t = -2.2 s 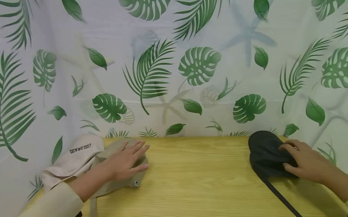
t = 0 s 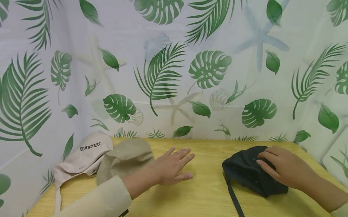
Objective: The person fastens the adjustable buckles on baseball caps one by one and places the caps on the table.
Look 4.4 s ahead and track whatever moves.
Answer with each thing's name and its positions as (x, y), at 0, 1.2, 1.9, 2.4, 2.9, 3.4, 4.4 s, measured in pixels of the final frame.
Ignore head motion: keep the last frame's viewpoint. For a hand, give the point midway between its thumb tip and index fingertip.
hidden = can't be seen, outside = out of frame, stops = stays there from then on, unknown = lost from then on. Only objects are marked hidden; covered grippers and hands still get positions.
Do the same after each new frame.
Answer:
dark navy baseball cap: (252, 169) (252, 170) (240, 170) (226, 170) (207, 171) (195, 169) (195, 169)
left hand: (198, 159) (233, 174) (220, 177) (208, 182) (193, 192) (184, 191) (196, 211)
right hand: (255, 157) (257, 150) (243, 151) (229, 151) (211, 152) (199, 149) (205, 193)

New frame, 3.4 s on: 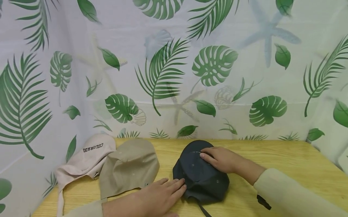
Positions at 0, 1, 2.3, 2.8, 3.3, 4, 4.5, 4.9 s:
dark navy baseball cap: (200, 171) (200, 171) (199, 169) (203, 166) (202, 165) (202, 163) (200, 165) (200, 165)
left hand: (189, 194) (202, 216) outside outside (187, 214) (187, 206) (194, 205) (196, 206)
right hand: (204, 149) (211, 197) (202, 197) (216, 192) (218, 187) (219, 186) (216, 193) (216, 192)

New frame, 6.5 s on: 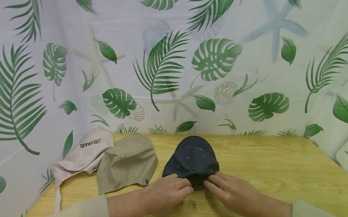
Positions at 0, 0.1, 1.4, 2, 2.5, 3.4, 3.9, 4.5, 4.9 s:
left hand: (195, 189) (195, 190) (195, 184) (193, 183) (193, 182) (191, 183) (194, 185) stops
right hand: (210, 181) (210, 181) (207, 187) (208, 186) (208, 186) (209, 185) (208, 186) (207, 189) (205, 189)

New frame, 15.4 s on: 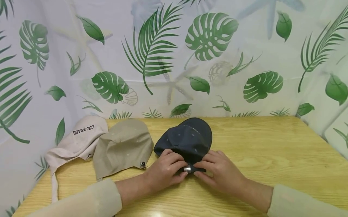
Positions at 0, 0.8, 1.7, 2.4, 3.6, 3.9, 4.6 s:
dark navy baseball cap: (185, 141) (186, 141) (187, 142) (187, 143) (187, 144) (188, 145) (188, 148)
right hand: (198, 167) (201, 167) (205, 169) (198, 166) (195, 169) (197, 169) (198, 169)

